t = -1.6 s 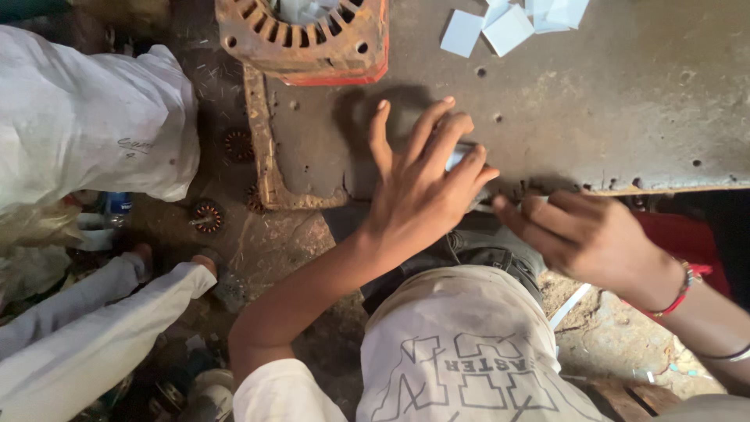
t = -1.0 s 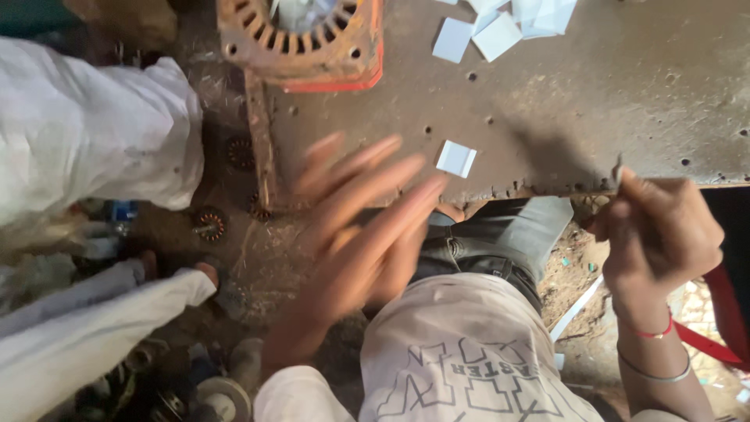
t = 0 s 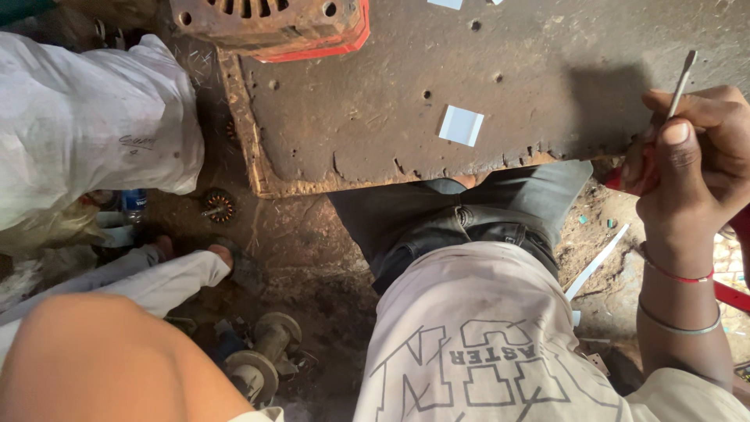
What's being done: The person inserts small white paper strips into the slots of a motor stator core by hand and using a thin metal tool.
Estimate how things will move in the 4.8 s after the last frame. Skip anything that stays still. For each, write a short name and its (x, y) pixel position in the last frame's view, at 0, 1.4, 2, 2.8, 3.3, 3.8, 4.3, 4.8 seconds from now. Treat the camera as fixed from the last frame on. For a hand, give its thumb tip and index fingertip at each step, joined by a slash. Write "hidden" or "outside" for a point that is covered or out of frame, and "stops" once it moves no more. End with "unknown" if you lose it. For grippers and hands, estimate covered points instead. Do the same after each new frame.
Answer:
thin flat screwdriver: (670, 115) (664, 118) (625, 130) (493, 155) (488, 180) (580, 139) (578, 142) (517, 143)
small white paper piece: (461, 125) (419, 121) (455, 133) (459, 143) (456, 157) hidden hidden hidden
small white paper piece: (445, 2) (445, 2) (445, 2) (445, 2) (445, 2) (445, 2) (455, 112) (453, 142)
left hand: (216, 144)/(186, 104) (443, 139)/(477, 129) (455, 171)/(440, 124) (441, 188)/(458, 160) (453, 184)/(457, 154) (284, 18)/outside (469, 162)/(435, 128) (454, 182)/(464, 148)
right hand: (672, 121)/(652, 119) (666, 123)/(644, 121) (622, 136)/(622, 128) (554, 194)/(500, 148) (563, 192)/(506, 165) (588, 142)/(582, 122) (582, 145)/(580, 129) (563, 167)/(535, 138)

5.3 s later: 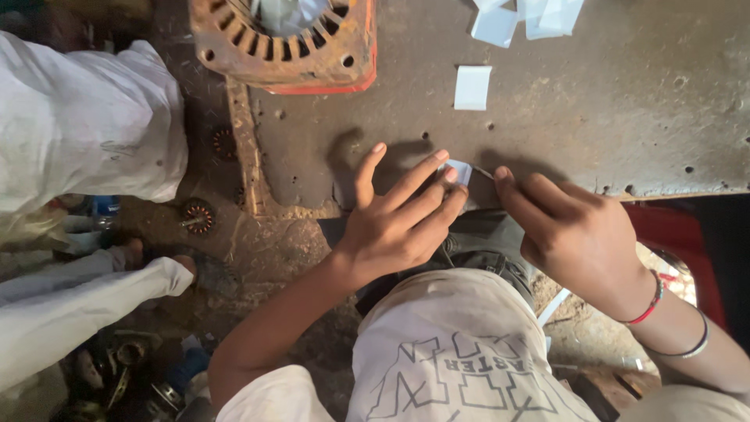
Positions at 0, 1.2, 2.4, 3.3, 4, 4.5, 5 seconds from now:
thin flat screwdriver: (490, 176) (491, 185) (553, 180) (556, 186) (494, 184) (512, 231) (501, 181)
small white paper piece: (472, 88) (472, 88) (472, 88) (458, 169) (464, 172) stops
left hand: (448, 209)/(462, 185) (451, 212)/(466, 190) (323, 28)/(314, 1) (450, 204)/(466, 170) (465, 213)/(474, 174) (462, 213)/(465, 187) (456, 205)/(467, 187)
right hand: (538, 220)/(497, 176) (546, 220)/(500, 180) (564, 182)/(558, 166) (564, 190)/(555, 174) (533, 208)/(506, 180) (560, 251)/(522, 228) (547, 207)/(509, 178)

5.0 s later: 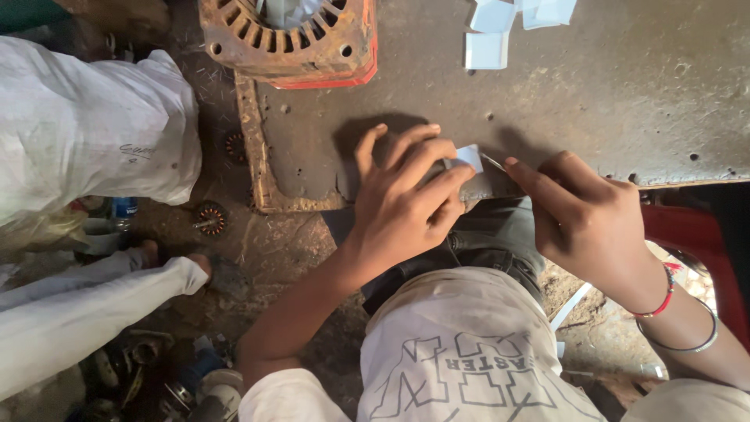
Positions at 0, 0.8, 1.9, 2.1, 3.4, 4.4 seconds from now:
thin flat screwdriver: (500, 166) (494, 172) (543, 169) (561, 163) (494, 151) (505, 175)
small white paper piece: (465, 161) (466, 165) (435, 172) hidden hidden hidden
small white paper piece: (485, 50) (485, 50) (485, 50) (485, 50) (464, 141) (465, 158)
left hand: (455, 192)/(466, 173) (469, 215)/(482, 177) (436, 177)/(437, 171) outside (457, 185)/(467, 165) (451, 187)/(468, 162)
right hand: (547, 191)/(508, 163) (556, 203)/(505, 168) (569, 179)/(555, 163) (571, 165)/(568, 149) (534, 207)/(505, 147) (556, 201)/(519, 171)

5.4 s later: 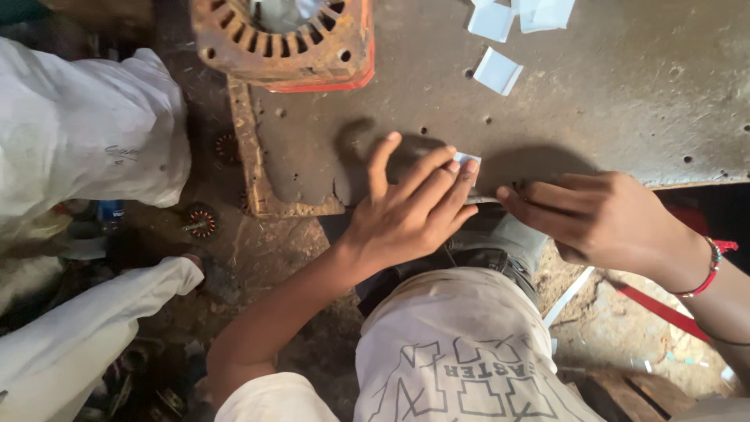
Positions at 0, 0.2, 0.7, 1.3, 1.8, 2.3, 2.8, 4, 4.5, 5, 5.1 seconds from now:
thin flat screwdriver: (493, 199) (551, 171) (576, 171) (487, 182) (492, 171) (496, 232) (498, 163) (494, 201) (562, 172) (567, 166) (571, 167)
small white paper piece: (466, 166) (442, 177) hidden hidden hidden hidden hidden hidden hidden hidden hidden
small white paper piece: (497, 71) (497, 71) (495, 68) (459, 164) (461, 162) (461, 159) (466, 168) (457, 170) (443, 225) hidden hidden
left hand: (470, 206)/(470, 171) (446, 181)/(454, 176) (501, 133)/(503, 74) (447, 216)/(463, 186) (451, 196)/(468, 155) (456, 190)/(459, 175) (464, 208)/(480, 182) (458, 210)/(470, 180) (442, 218)/(451, 199) (318, 3)/outside outside
right hand: (560, 215)/(513, 192) (576, 182)/(557, 168) (583, 176)/(579, 160) (549, 216)/(504, 176) (538, 201)/(502, 168) (554, 233)/(508, 222) (551, 196)/(508, 162) (561, 217)/(513, 194) (565, 176)/(561, 162) (574, 170)/(568, 158) (576, 173)/(570, 158)

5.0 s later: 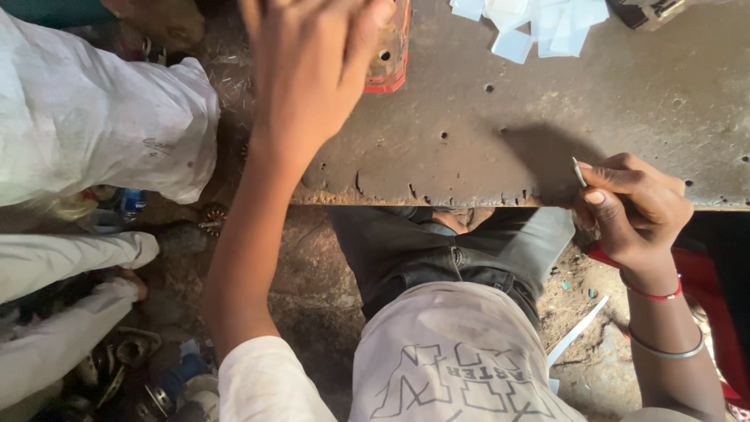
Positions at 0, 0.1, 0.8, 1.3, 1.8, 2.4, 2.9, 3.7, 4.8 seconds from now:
thin flat screwdriver: (581, 179) (584, 181) (548, 184) (508, 184) (498, 198) (526, 195) (505, 197) (588, 167) (599, 180)
small white paper piece: (512, 46) (512, 46) (484, 167) (487, 174) (481, 173) (480, 183) (483, 186) hidden hidden
left hand: (378, 12)/(378, 7) (390, 10)/outside (491, 210)/(492, 164) (477, 216)/(490, 185) (478, 210)/(484, 172) (469, 199)/(486, 179) (465, 219)/(485, 192) (438, 144)/(441, 134) unknown
right hand: (587, 183)/(582, 173) (589, 185)/(584, 173) (571, 196)/(563, 175) (561, 232)/(518, 181) (553, 226)/(509, 195) (578, 233)/(542, 194) (562, 230)/(517, 191) (595, 180)/(588, 166) (607, 184)/(598, 167)

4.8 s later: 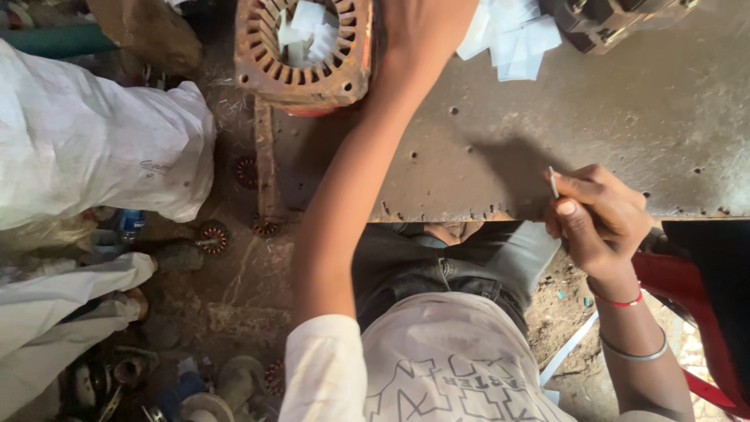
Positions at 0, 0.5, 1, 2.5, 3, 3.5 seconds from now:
thin flat screwdriver: (554, 192) (556, 195) (564, 195) (475, 206) (492, 229) (491, 191)
small white paper piece: hidden hidden (472, 79) (447, 175) (450, 180) (457, 190)
right hand: (561, 196)/(553, 180) (559, 198)/(551, 183) (570, 199)/(559, 185) (526, 232)/(483, 202) (538, 251)/(503, 222) (534, 222)/(500, 190)

